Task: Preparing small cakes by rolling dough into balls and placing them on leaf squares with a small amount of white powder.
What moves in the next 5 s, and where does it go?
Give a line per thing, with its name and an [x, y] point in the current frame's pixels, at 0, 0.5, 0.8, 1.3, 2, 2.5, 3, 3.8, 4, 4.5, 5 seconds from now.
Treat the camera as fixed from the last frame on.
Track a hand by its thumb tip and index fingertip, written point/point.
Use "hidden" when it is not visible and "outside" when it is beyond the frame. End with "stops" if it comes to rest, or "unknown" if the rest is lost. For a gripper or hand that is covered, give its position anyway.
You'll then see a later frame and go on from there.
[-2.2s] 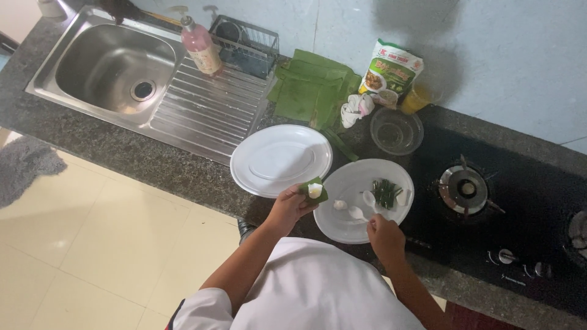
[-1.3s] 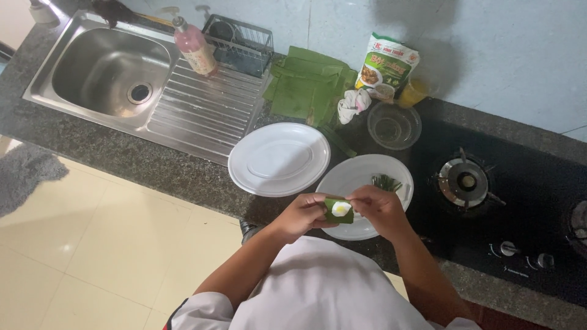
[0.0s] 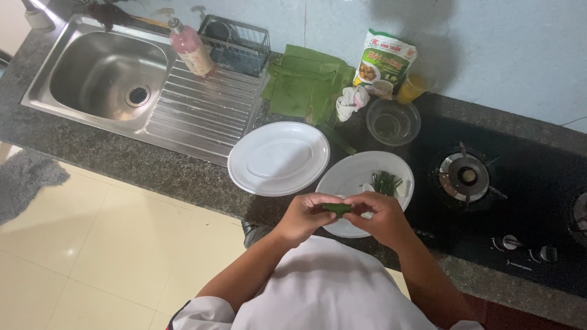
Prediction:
banana leaf cake parcel: [337, 208] [337, 211] [336, 212] [332, 214] [331, 209] [334, 213] [327, 199] [298, 191] [288, 188] [283, 182] [251, 148]
long banana leaf strip: [338, 138] [338, 138] [338, 138] [338, 138] [338, 138] [338, 138] [338, 138] [336, 138] [334, 137] [340, 128] [272, 169]
left hand: [337, 214]/[342, 200] [339, 216]/[343, 205] [340, 216]/[344, 208] [335, 220]/[340, 208] [337, 215]/[338, 199] [333, 217]/[331, 205] [327, 206]/[322, 197] [300, 195]/[301, 192] [291, 191]/[293, 190] [284, 187]/[288, 184] [256, 154]/[258, 151]
right hand: [346, 213]/[345, 198] [347, 212]/[344, 199] [346, 214]/[342, 205] [347, 217]/[339, 215] [343, 212]/[344, 203] [339, 211]/[336, 210] [328, 201]/[330, 199] [346, 154]/[355, 152] [345, 152]/[357, 154] [353, 151]/[354, 155] [297, 194]/[299, 195]

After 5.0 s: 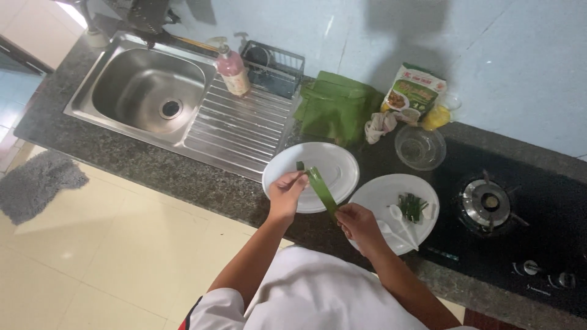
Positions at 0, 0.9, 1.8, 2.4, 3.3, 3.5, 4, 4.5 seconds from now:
banana leaf cake parcel: [300, 170] [300, 185] [321, 173] [282, 161] [301, 166] [299, 167] [304, 175] [321, 178]
long banana leaf strip: [323, 192] [301, 206] [319, 195] [298, 181] [307, 190] [322, 182] [375, 157] hidden
thin leaf tie: hidden hidden hidden hidden hidden [314, 197] [296, 183] [330, 171]
left hand: [305, 176]/[305, 173] [301, 190]/[304, 195] [320, 180]/[323, 183] [279, 155]/[288, 158] [298, 169]/[302, 170] [299, 167]/[303, 170] [304, 183]/[297, 179] [322, 182]/[321, 183]
right hand: [337, 214]/[338, 215] [311, 191]/[310, 187] [329, 185]/[328, 186] [323, 194]/[322, 195] [316, 198]/[316, 187] [325, 187]/[328, 185] [387, 147]/[376, 162] [368, 149]/[344, 156]

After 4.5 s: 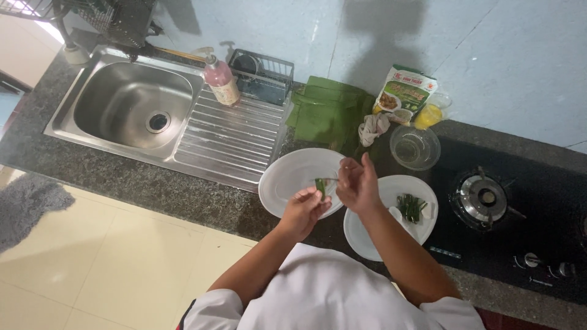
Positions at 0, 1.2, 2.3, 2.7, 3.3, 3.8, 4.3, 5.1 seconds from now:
banana leaf cake parcel: [320, 187] [312, 184] [319, 199] stops
thin leaf tie: [329, 180] [318, 195] [316, 195] [308, 203] [311, 203] [315, 199] [317, 198] [325, 199]
left hand: [322, 191]/[321, 192] [312, 191]/[307, 180] [318, 196]/[317, 188] [317, 198]/[317, 190] [318, 197]/[321, 195] stops
right hand: [366, 154]/[343, 163] [324, 200]/[323, 198] [326, 201]/[323, 190] [326, 198]/[325, 193] [326, 199]/[326, 198] [323, 201]/[323, 198] [323, 207]/[327, 198] [329, 203]/[328, 197]

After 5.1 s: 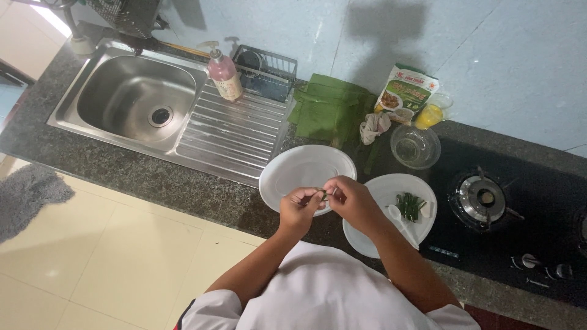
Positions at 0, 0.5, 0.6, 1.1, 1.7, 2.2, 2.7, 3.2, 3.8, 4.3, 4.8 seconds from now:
banana leaf cake parcel: [324, 194] [326, 194] [326, 192] [321, 188] [322, 190] [323, 192] [328, 185] [333, 186] [336, 190] [331, 194] [333, 196]
left hand: [320, 194]/[319, 193] [323, 197]/[322, 195] [322, 196]/[322, 195] [316, 193]/[315, 190] [317, 193]/[317, 190] [315, 192]/[314, 189] [310, 190]/[309, 190] [312, 196]/[313, 197] [315, 198]/[313, 198] [322, 198]/[322, 191] [329, 209]/[329, 204]
right hand: [330, 198]/[329, 191] [332, 191]/[331, 190] [330, 191]/[326, 186] [327, 194]/[327, 187] [327, 191]/[327, 185] [331, 190]/[331, 190] [335, 186]/[335, 188] [344, 183]/[343, 185] [337, 189]/[336, 181] [331, 196]/[333, 195] [333, 198]/[335, 200]

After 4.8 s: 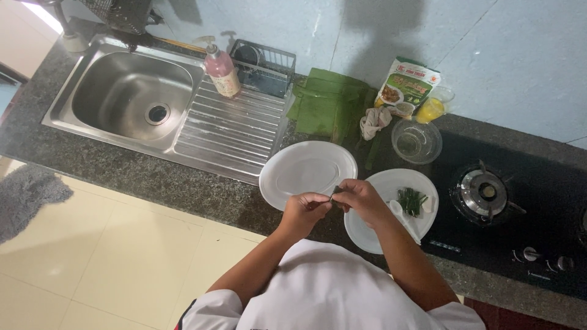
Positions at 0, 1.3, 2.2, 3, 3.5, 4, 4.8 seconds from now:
banana leaf cake parcel: [335, 193] [331, 193] [330, 197] [323, 199] [323, 203] [326, 207] [329, 200]
left hand: [330, 206]/[330, 202] [330, 206]/[329, 197] [320, 204]/[320, 189] [317, 206]/[317, 191] [318, 212]/[328, 188] [316, 209]/[327, 190] [318, 200]/[322, 183]
right hand: [334, 195]/[336, 197] [333, 198]/[337, 199] [333, 203]/[335, 205] [331, 206]/[331, 202] [329, 207]/[331, 204] [333, 202]/[332, 201] [340, 196]/[351, 196]

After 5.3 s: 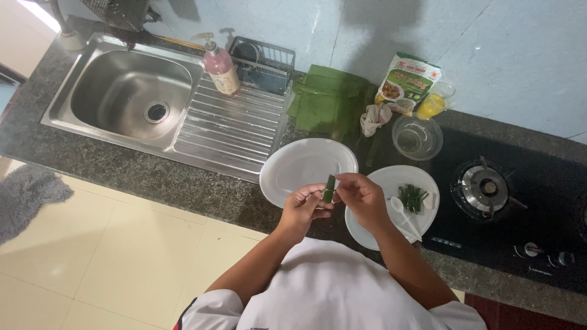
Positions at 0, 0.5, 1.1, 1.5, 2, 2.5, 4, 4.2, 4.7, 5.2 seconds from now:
banana leaf cake parcel: [329, 189] [334, 193] [333, 197] [330, 198] [332, 198] [331, 197] [346, 214] [360, 215] [421, 203] [424, 201]
thin leaf tie: [329, 190] [333, 194] [333, 198] [330, 197] [332, 202] [331, 198] hidden hidden hidden hidden
left hand: [318, 193]/[326, 187] [318, 197]/[326, 195] [326, 200]/[328, 201] [326, 199]/[327, 201] [328, 202]/[327, 203] [323, 199]/[323, 202] [343, 220]/[334, 215] [360, 222]/[350, 216] [336, 224]/[328, 217] [307, 240]/[305, 236]
right hand: [339, 191]/[338, 181] [343, 191]/[346, 182] [340, 199]/[340, 194] [337, 197]/[335, 195] [336, 201]/[336, 202] [340, 194]/[343, 191] [350, 222]/[351, 213] [364, 222]/[364, 217] [419, 201]/[420, 203] [424, 199]/[426, 207]

